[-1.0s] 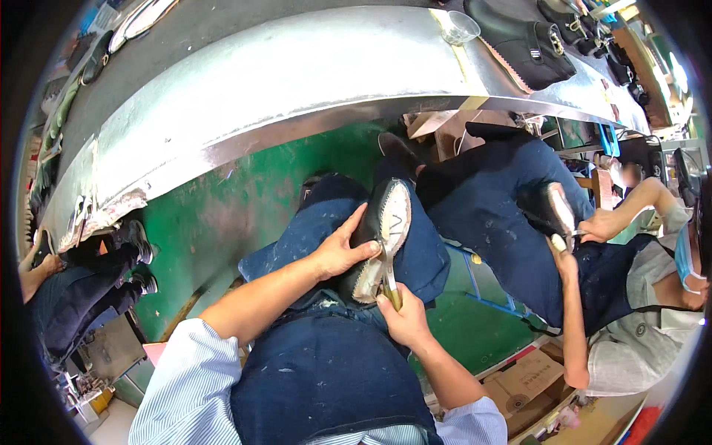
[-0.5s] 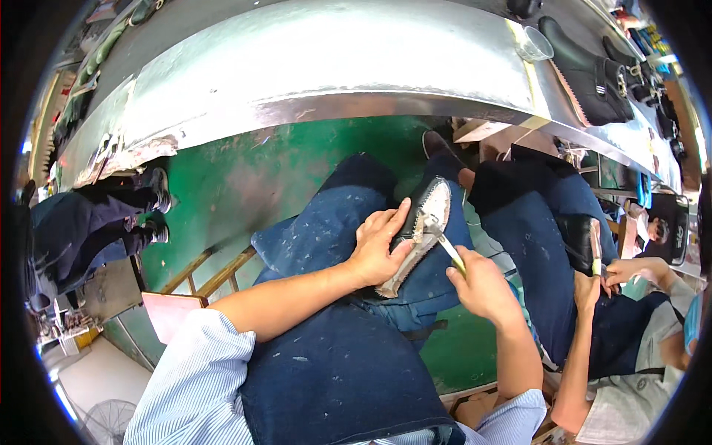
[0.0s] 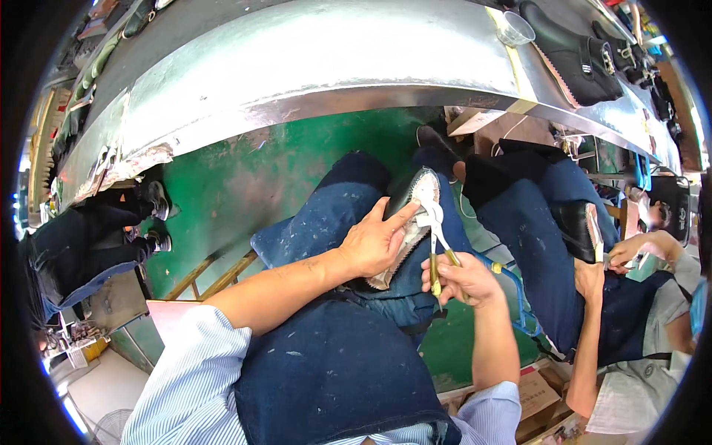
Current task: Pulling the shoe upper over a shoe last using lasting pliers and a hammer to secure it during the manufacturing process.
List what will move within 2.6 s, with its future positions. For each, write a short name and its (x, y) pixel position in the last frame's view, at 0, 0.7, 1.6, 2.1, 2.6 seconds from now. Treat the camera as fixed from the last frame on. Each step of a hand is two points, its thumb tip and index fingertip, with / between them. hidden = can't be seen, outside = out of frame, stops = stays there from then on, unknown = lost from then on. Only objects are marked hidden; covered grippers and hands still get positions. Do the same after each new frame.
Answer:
lasting pliers: (438, 245) (439, 216) (415, 279) (414, 297) (416, 272)
left hand: (398, 232)/(413, 201) (405, 235)/(425, 212) (411, 235)/(403, 195) (399, 257)/(392, 201) (396, 272)/(389, 207)
right hand: (438, 263)/(425, 266) (445, 228)/(450, 244) (425, 309)/(426, 294) (417, 316)/(416, 314) (419, 285)/(426, 281)

